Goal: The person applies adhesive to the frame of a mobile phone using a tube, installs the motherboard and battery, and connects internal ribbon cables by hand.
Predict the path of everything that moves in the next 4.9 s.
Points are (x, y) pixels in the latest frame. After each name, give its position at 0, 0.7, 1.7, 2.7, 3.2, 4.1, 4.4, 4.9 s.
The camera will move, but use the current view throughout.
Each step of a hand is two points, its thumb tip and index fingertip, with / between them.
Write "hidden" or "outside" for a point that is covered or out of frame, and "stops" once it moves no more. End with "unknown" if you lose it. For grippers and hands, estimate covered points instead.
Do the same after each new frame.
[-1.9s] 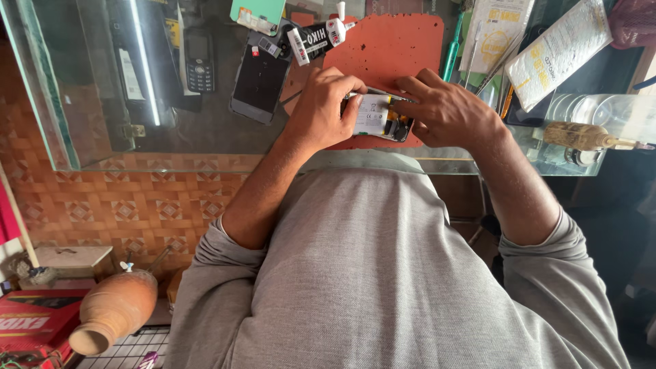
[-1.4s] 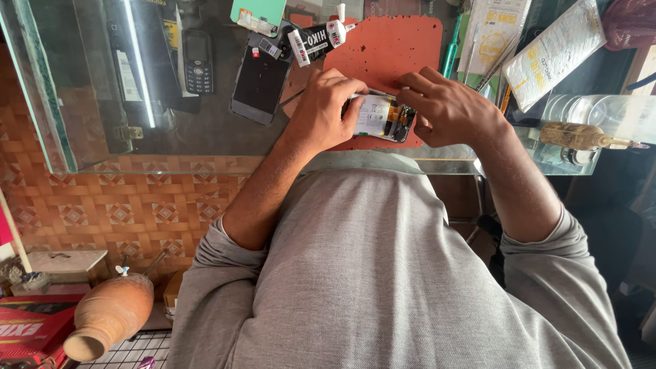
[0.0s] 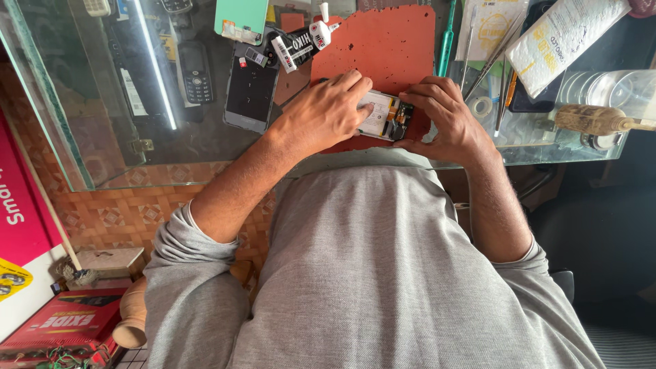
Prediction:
opened smartphone with exposed white battery: (369, 113) (366, 113) (366, 111) (366, 109) (363, 116) (421, 181) (419, 203) (425, 217)
left hand: (363, 111)/(346, 106) (331, 116)/(326, 115) (344, 110)/(330, 122) (364, 138)/(369, 106) (318, 127)/(292, 103) (402, 197)/(425, 165) (400, 208)/(425, 178) (390, 216)/(427, 181)
right hand: (397, 145)/(402, 94) (397, 148)/(403, 93) (398, 147)/(403, 93) (397, 139)/(403, 102) (374, 145)/(384, 90) (458, 177)/(483, 134) (464, 203)/(477, 179) (471, 215)/(481, 197)

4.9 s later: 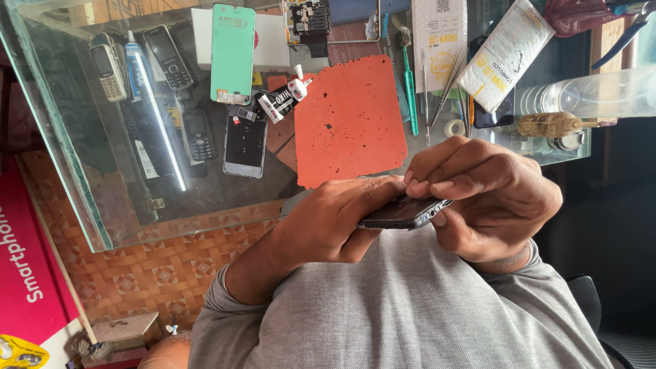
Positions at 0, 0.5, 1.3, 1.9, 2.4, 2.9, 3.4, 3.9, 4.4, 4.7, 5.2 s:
opened smartphone with exposed white battery: (405, 213) (401, 205) (409, 198) (407, 185) (408, 184) (405, 184) (388, 174) (391, 180) (393, 184) (390, 183) (383, 189)
left hand: (381, 221)/(402, 183) (385, 217)/(405, 186) (381, 213)/(401, 176) (395, 205)/(405, 179) (398, 207)/(408, 177) (396, 205)/(408, 175) (378, 195)/(398, 178) (379, 201)/(401, 188) (379, 208)/(402, 194) (375, 206)/(397, 194) (368, 213)/(397, 199)
right hand: (436, 201)/(441, 185) (431, 190)/(434, 170) (429, 191)/(445, 166) (419, 177)/(432, 157) (422, 169)/(430, 156) (426, 174)/(431, 160) (479, 156)/(430, 125) (446, 163)/(430, 143) (451, 170)/(438, 143) (457, 169)/(443, 138) (462, 175)/(447, 146)

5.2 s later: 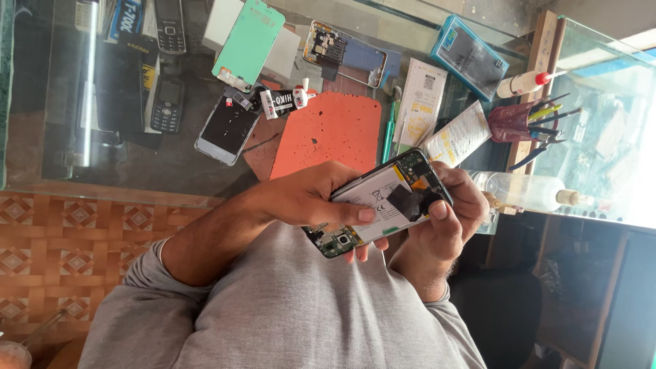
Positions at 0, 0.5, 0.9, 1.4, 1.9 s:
opened smartphone with exposed white battery: (377, 203) (378, 199) (380, 199) (381, 198) (386, 176)
left hand: (371, 216)/(388, 214) (370, 216)/(391, 211) (381, 203)/(401, 203) (382, 193)/(406, 188) (387, 194)/(390, 176)
right hand: (445, 205)/(432, 181) (444, 200)/(434, 172) (440, 182)/(436, 160) (432, 181)/(428, 153) (413, 171)/(425, 164)

